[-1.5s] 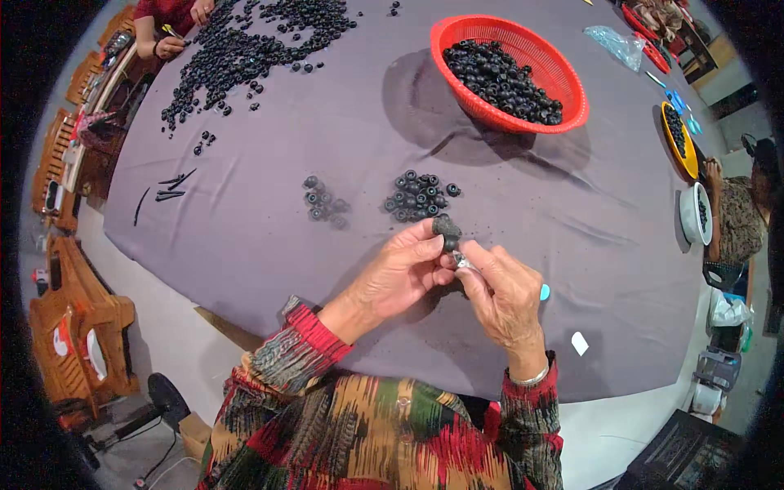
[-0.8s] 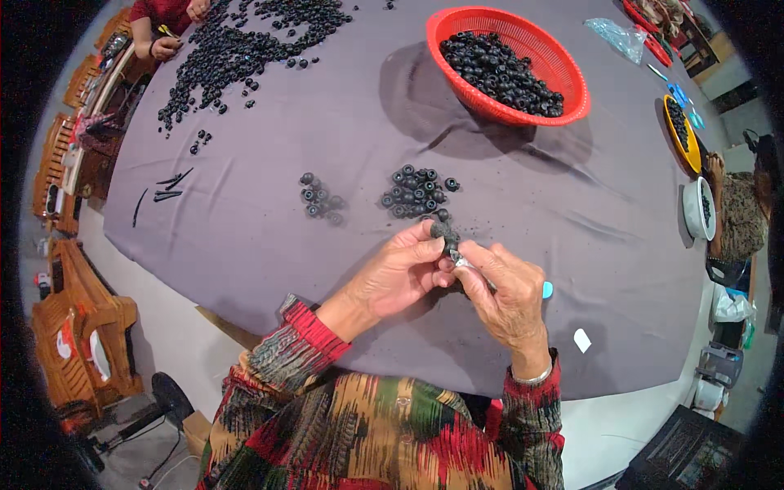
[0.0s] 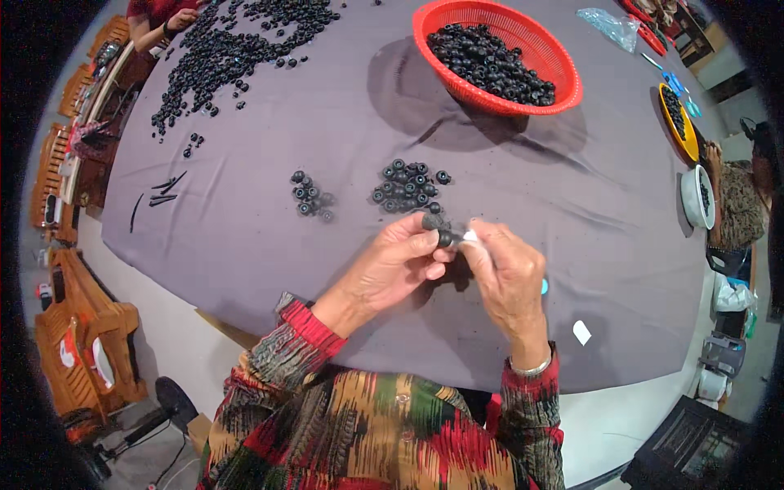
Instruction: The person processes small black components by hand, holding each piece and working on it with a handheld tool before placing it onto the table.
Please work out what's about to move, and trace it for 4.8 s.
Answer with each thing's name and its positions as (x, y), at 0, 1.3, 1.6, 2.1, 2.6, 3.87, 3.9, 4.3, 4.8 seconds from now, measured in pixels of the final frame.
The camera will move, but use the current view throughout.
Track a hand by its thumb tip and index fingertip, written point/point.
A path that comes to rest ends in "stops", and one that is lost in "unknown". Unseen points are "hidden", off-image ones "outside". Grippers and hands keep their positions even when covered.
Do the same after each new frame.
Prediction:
craft knife with white and turquoise handle: (472, 238) (456, 182) (470, 179) (494, 254) (473, 278) (464, 250) stops
small black round component: (443, 238) (296, 180) (320, 172) stops
small black round component: (442, 178) hidden hidden (455, 233) stops
left hand: (436, 235)/(441, 230) (295, 192)/(293, 192) (298, 188)/(294, 184) (442, 228)/(445, 229) (449, 234)/(453, 228) (440, 229)/(447, 226) (440, 229)/(447, 226) (440, 228)/(444, 226) (441, 232)/(441, 230)
right hand: (469, 244)/(474, 227) (460, 183)/(448, 169) (468, 184)/(464, 174) (465, 244)/(462, 226) (465, 253)/(465, 236) (467, 258)/(468, 235) stops

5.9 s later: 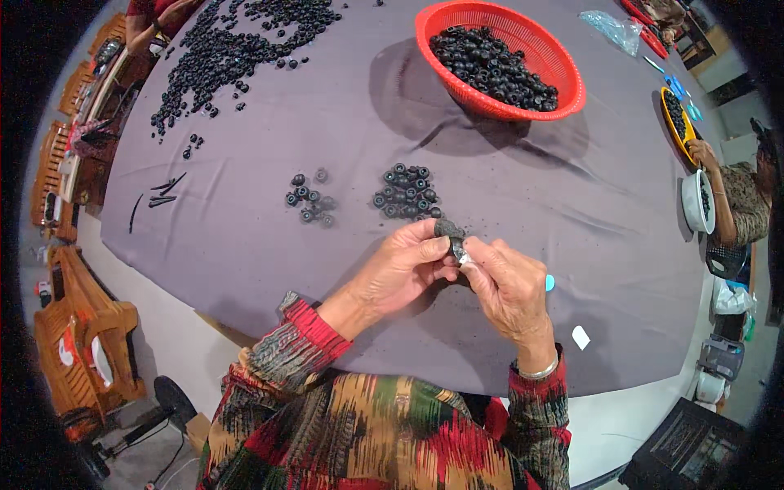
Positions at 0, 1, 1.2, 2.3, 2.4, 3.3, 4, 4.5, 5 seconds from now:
craft knife with white and turquoise handle: (466, 260) (491, 258) (474, 277) (466, 257) (466, 258) (472, 244) (466, 280) (469, 257) (466, 261)
right hand: (464, 266)/(469, 243) (482, 256)/(482, 238) (466, 260)/(467, 234) (464, 262)/(469, 237) (464, 261)/(469, 238) (472, 247)/(475, 236) (463, 256)/(467, 237) (467, 261)/(472, 239) (467, 264)/(469, 249)

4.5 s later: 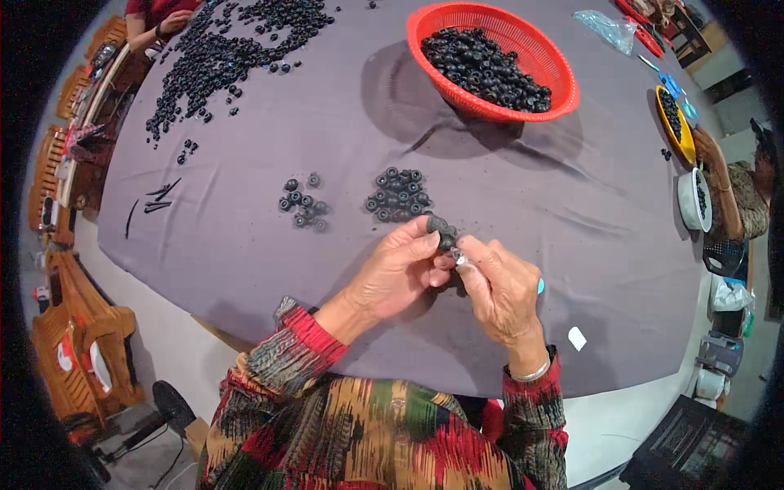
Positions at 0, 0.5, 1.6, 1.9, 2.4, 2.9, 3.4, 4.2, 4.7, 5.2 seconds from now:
craft knife with white and turquoise handle: (462, 261) (459, 265) (462, 278) (458, 276) (466, 229) (448, 206) (454, 220) (456, 242) (477, 231) (468, 267)
small black round component: (446, 243) (446, 251) (451, 240) (438, 234) (285, 206) hidden hidden hidden hidden hidden
small black round component: hidden hidden hidden hidden hidden hidden hidden (437, 217) (463, 208) (455, 229)
left hand: (435, 235)/(441, 228) (434, 240)/(441, 240) (446, 235)/(448, 237) (429, 225)/(429, 228) (290, 200)/(291, 195) (295, 190)/(291, 179) (271, 181)/(272, 169) (427, 217)/(439, 208) (454, 211)/(463, 203) (445, 225)/(454, 219)
right hand: (460, 264)/(465, 243) (460, 268)/(462, 253) (458, 254)/(461, 236) (462, 250)/(461, 243) (461, 220)/(466, 212) (445, 210)/(448, 201) (454, 218)/(457, 209) (440, 232)/(446, 219) (463, 220)/(469, 203) (458, 241)/(456, 219)

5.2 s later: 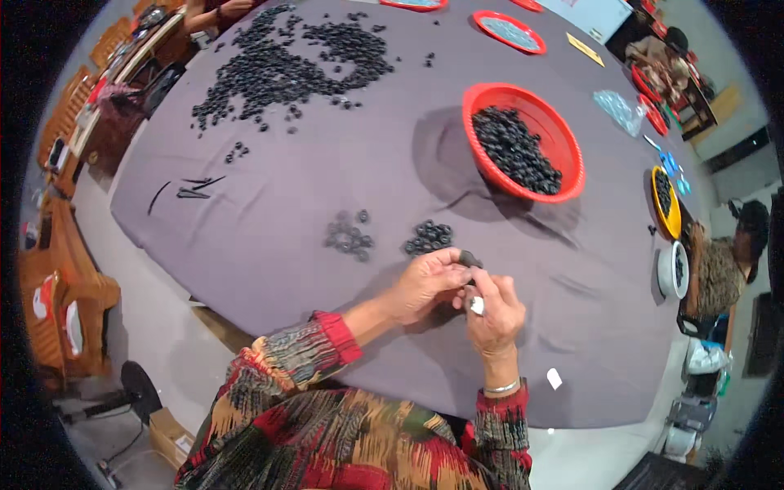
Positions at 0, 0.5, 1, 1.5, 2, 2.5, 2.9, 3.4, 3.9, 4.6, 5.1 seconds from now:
craft knife with white and turquoise handle: (478, 305) (479, 308) (477, 324) (498, 304) (477, 301) (477, 302) (476, 305) (478, 289) (485, 308) (489, 313) (468, 308)
small black round component: (472, 274) (469, 281) (470, 284) (469, 284) (470, 286) (469, 288) (468, 291) (471, 293) (473, 287) (476, 285) (438, 280)
left hand: (465, 270)/(471, 266) (462, 274)/(474, 274) (463, 277)/(471, 279) (463, 277)/(465, 278) (463, 275)/(470, 278) (461, 278)/(463, 280) (463, 282)/(464, 282) (468, 288)/(471, 288) (466, 281)/(468, 284) (472, 283)/(473, 271) (430, 276)/(431, 275)
right hand: (471, 284)/(474, 267) (469, 290)/(476, 272) (468, 296)/(474, 283) (482, 305)/(494, 283) (476, 308)/(481, 289) (475, 308)/(481, 290) (476, 308)/(481, 291) (479, 291)/(477, 289) (474, 300)/(481, 279) (478, 296)/(481, 281) (472, 296)/(473, 290)

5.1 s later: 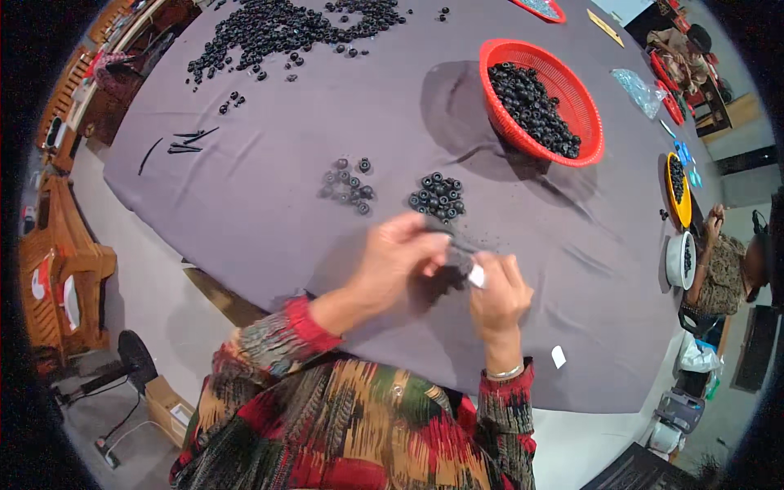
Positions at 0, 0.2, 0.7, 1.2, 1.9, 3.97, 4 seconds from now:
craft knife with white and turquoise handle: (477, 276) (488, 258) (449, 224) (474, 230) (520, 274) (485, 262) (485, 262)
small black round component: (447, 243) (439, 236) (417, 219) (395, 201) stops
small black round component: hidden hidden hidden hidden (493, 254) (474, 243) (474, 244)
left hand: (439, 237)/(440, 237) (357, 196)/(360, 194) (377, 188)/(370, 175) (365, 176)/(364, 171) (489, 244)/(494, 237) (468, 235)/(475, 236) (467, 235)/(474, 237)
right hand: (481, 263)/(484, 256) (487, 251)/(487, 243) (451, 230)/(452, 213) (468, 233)/(475, 223) (497, 261)/(500, 245) (483, 264)/(490, 247) (483, 264)/(490, 247)

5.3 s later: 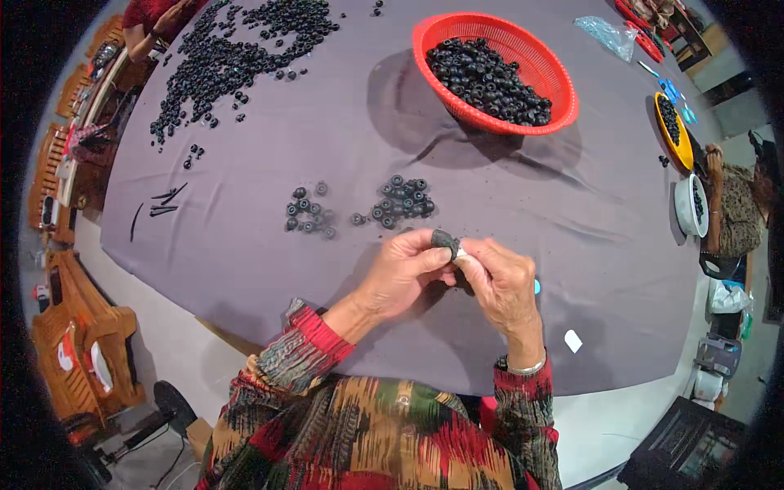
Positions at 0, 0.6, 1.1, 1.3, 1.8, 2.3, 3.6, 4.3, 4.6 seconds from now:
craft knife with white and turquoise handle: (462, 255) (468, 279) (464, 261) (474, 244) (482, 241) (482, 235) (480, 266) (473, 304) (480, 289)
small black round component: (452, 254) (451, 249) (394, 206) (319, 203) hidden hidden hidden hidden hidden
small black round component: (388, 223) (388, 223) (388, 223) (388, 223) (388, 223) (388, 223) (462, 259) (461, 262) (456, 253)
left hand: (445, 249)/(449, 248) (446, 243)/(446, 243) (389, 208)/(386, 206) (324, 200)/(320, 199) (331, 479)/(324, 458) (260, 478)/(275, 446) (448, 250)/(455, 240) (454, 256)/(459, 251) (447, 248)/(452, 241)
right hand: (459, 257)/(462, 246) (460, 260)/(460, 240) (469, 250)/(465, 243) (472, 241)/(478, 241) (475, 236)/(484, 238) (476, 232)/(487, 235) (465, 258)/(469, 244) (465, 273)/(469, 256) (458, 277)/(473, 251)

